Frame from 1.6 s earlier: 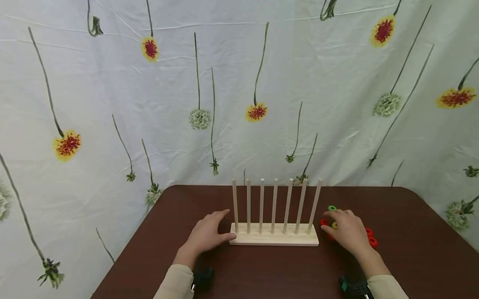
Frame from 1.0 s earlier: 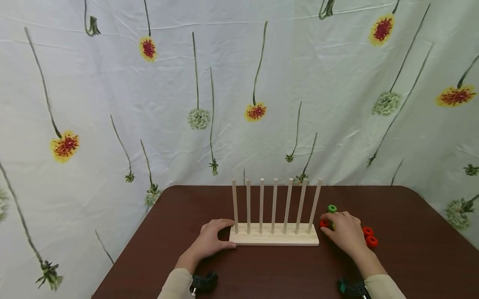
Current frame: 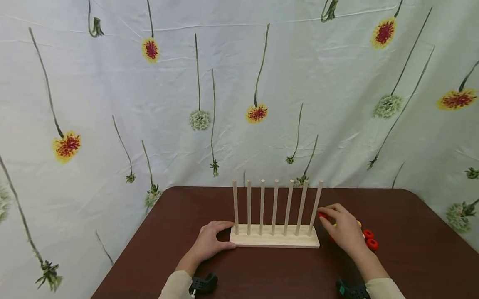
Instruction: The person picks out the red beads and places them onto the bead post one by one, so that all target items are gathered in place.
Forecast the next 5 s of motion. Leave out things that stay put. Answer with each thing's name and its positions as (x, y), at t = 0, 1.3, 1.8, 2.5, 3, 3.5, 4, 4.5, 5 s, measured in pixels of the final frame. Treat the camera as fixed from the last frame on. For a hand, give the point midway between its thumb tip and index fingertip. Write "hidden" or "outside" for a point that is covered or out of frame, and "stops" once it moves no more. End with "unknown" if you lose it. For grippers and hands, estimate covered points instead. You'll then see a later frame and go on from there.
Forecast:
red bead: (322, 215) (333, 182) (324, 178) (321, 182) (321, 182) (319, 189) (317, 198) (315, 205) (312, 215)
right hand: (310, 213) (321, 179) (312, 175) (309, 180) (309, 181) (307, 187) (305, 196) (305, 203) (301, 214)

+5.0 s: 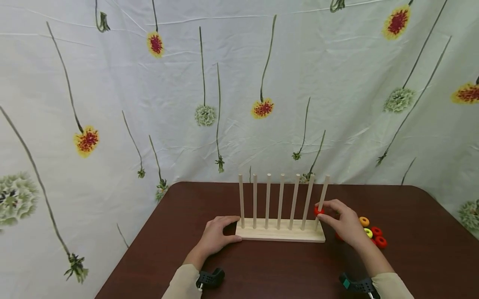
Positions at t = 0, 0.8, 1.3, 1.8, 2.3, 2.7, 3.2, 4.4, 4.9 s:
red bead: (319, 212) (316, 224) (315, 227) stops
red bead: (341, 235) (341, 235) (341, 235) (341, 235) (341, 235) (341, 235) (341, 235) (337, 214) (336, 194)
right hand: (308, 211) (303, 223) (303, 226) (311, 220) (324, 221) (328, 229) (329, 234) (323, 212) (323, 193)

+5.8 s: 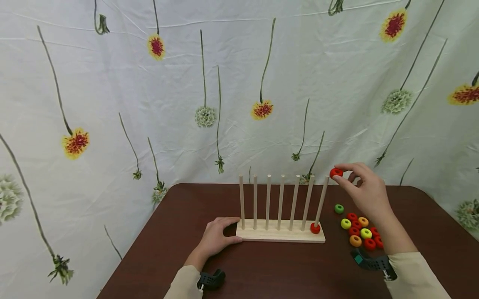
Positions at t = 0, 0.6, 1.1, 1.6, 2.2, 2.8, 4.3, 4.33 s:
red bead: (336, 174) (331, 174) (328, 178) (325, 186) (322, 198) (320, 209) (316, 223) (316, 223)
right hand: (324, 173) (319, 172) (315, 176) (314, 186) (310, 198) (309, 208) (304, 222) (304, 221)

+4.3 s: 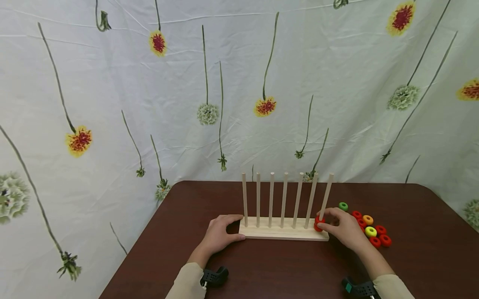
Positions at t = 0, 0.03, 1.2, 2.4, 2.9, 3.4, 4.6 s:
red bead: (356, 215) (356, 215) (356, 215) (356, 215) (356, 216) (358, 215) (348, 200)
right hand: (308, 220) (308, 220) (345, 206) (344, 213) (345, 215) (347, 213) (335, 198)

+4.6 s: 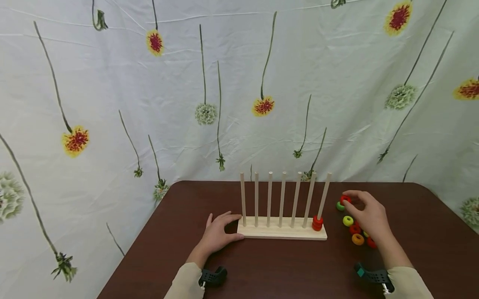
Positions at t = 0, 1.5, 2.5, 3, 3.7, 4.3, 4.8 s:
red bead: (346, 199) (338, 170) (329, 172) (328, 180) (325, 194) (323, 202) (320, 211)
right hand: (333, 197) (328, 167) (319, 171) (318, 179) (315, 192) (312, 201) (310, 211)

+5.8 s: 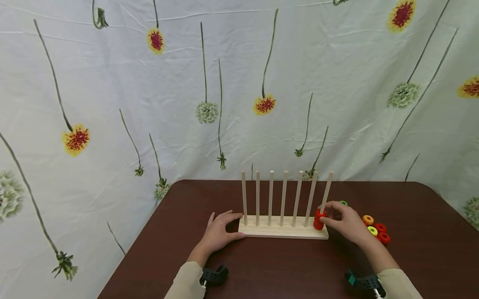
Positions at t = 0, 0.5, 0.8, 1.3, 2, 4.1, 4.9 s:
red bead: hidden hidden hidden (361, 224) (361, 224) (363, 211) (356, 196)
right hand: (311, 214) (317, 211) (326, 208) (344, 209) (347, 216) (350, 209) (345, 194)

